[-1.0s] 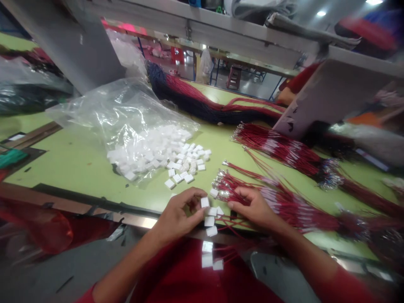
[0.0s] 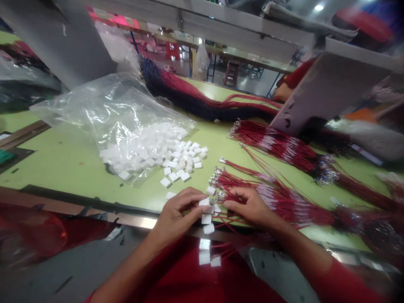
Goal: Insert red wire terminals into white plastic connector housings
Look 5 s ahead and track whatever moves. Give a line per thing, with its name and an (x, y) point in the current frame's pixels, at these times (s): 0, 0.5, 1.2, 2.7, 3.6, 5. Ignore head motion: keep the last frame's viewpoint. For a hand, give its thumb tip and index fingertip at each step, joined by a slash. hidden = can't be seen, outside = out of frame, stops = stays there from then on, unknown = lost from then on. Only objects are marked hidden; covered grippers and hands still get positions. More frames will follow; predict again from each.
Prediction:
white plastic connector housing: (171, 195) (171, 195) (170, 198) (179, 211) (213, 204) (209, 198)
left hand: (207, 206)/(210, 200) (213, 208)/(217, 204) (173, 200)/(175, 196) (174, 210)/(188, 208) (212, 211)/(215, 198) (191, 183)/(195, 180)
right hand: (222, 204)/(228, 206) (222, 206)/(228, 208) (227, 200)/(229, 202) (226, 199)/(231, 201) stops

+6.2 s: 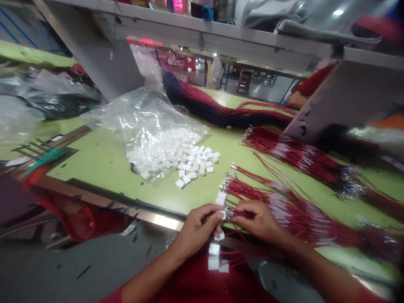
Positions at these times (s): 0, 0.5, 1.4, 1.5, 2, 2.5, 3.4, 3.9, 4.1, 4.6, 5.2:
white plastic connector housing: (180, 183) (180, 184) (221, 209) (220, 209) (219, 206) (221, 211) (221, 207) hidden hidden hidden hidden
white plastic connector housing: hidden hidden hidden hidden hidden hidden hidden (187, 180) (187, 180) (188, 179) (213, 199)
left hand: (224, 213)/(227, 214) (179, 189)/(184, 181) (221, 208)/(224, 206) (221, 207)/(223, 207) (220, 203)/(221, 205) (224, 208)/(224, 211) (189, 185)/(189, 177) unknown
right hand: (231, 217)/(235, 222) (234, 206)/(238, 216) (234, 211)/(239, 216) (234, 211)/(238, 216) (234, 209)/(237, 212) (235, 215)/(239, 220) (236, 202)/(236, 205) (237, 201)/(238, 205) stops

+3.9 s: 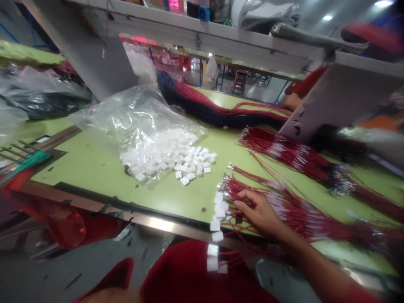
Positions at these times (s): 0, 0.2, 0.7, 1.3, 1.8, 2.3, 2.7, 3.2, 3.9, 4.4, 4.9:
white plastic connector housing: (185, 181) (185, 181) (186, 180) (211, 200) (218, 203) (223, 211) (221, 208) hidden hidden hidden hidden
white plastic connector housing: (191, 176) (191, 176) (191, 176) (191, 176) (191, 176) (191, 176) (192, 176) (221, 199) (224, 207) (223, 202) hidden
right hand: (235, 201)/(237, 205) (235, 202)/(236, 206) (234, 202)/(238, 206) (234, 203)/(239, 207) (235, 207)/(240, 212) (231, 210)/(233, 216) (232, 202)/(236, 210) (234, 204)/(238, 208) (233, 209)/(234, 212) (236, 200)/(236, 203) (237, 197)/(237, 202)

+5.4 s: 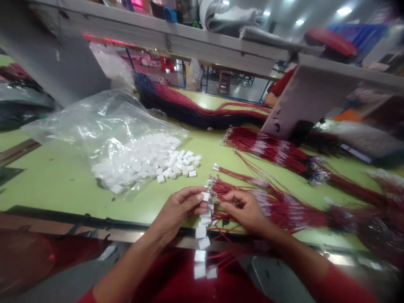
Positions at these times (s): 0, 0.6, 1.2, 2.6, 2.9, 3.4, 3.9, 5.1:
bundle of red wires with metal terminals: (273, 208) (271, 206) (272, 207) (271, 206) (272, 207) (273, 208) (273, 208) (277, 200)
white plastic connector housing: (193, 173) (193, 173) (200, 180) (209, 201) (207, 200) hidden hidden hidden
white plastic connector housing: hidden hidden hidden hidden (185, 171) (192, 182) (202, 197) (210, 206)
left hand: (206, 195)/(206, 191) (208, 199)/(208, 198) (197, 181)/(201, 180) (205, 201)/(209, 196) (184, 174)/(185, 172) (192, 184)/(200, 180) (201, 198)/(205, 192) (206, 213)/(218, 208)
right hand: (220, 204)/(224, 207) (218, 204)/(219, 209) (222, 195)/(222, 201) (218, 201)/(217, 206) (220, 195)/(218, 196) (220, 197)/(220, 201) (218, 202)/(217, 204) (228, 198)/(225, 186)

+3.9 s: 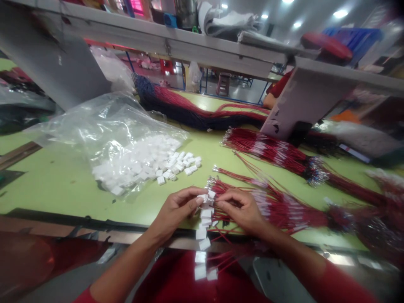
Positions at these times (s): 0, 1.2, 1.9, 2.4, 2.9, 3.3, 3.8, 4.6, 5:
bundle of red wires with metal terminals: (272, 209) (277, 200) (275, 199) (270, 201) (273, 198) stops
white plastic connector housing: (202, 199) (210, 207) (190, 213) (192, 213) (201, 200) (202, 196) stops
left hand: (201, 199)/(205, 194) (206, 215)/(218, 209) (183, 215)/(192, 204) (190, 215)/(195, 211) (199, 205)/(201, 198) (199, 195)/(204, 197) (202, 193)/(204, 192) stops
right hand: (218, 203)/(217, 205) (228, 199)/(225, 187) (228, 190)/(223, 184) (220, 211)/(219, 203) (218, 198)/(217, 196) (218, 196)/(218, 193) (218, 196)/(219, 195) stops

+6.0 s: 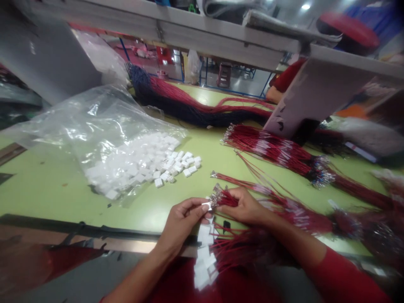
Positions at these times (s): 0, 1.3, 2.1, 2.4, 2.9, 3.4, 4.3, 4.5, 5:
white plastic connector housing: (207, 206) (207, 200) (211, 203) (215, 197) (216, 200) (213, 203) (214, 210) (212, 200) (212, 200)
white plastic connector housing: hidden (194, 169) (194, 169) (194, 169) (194, 169) (194, 169) (194, 169) (194, 169) (197, 181)
left hand: (209, 205)/(209, 203) (206, 202)/(211, 200) (214, 205)/(220, 199) (217, 196)/(219, 197) (217, 203)/(217, 199) (214, 205)/(218, 198) (216, 209)/(218, 213) (202, 186)/(203, 183) (196, 182)/(200, 182)
right hand: (216, 209)/(216, 208) (222, 197)/(219, 193) (228, 194)/(225, 189) (227, 196)/(224, 192) (227, 198)/(220, 190) (227, 204)/(223, 193) (224, 207)/(222, 200) (227, 194)/(224, 195) (225, 193)/(224, 194)

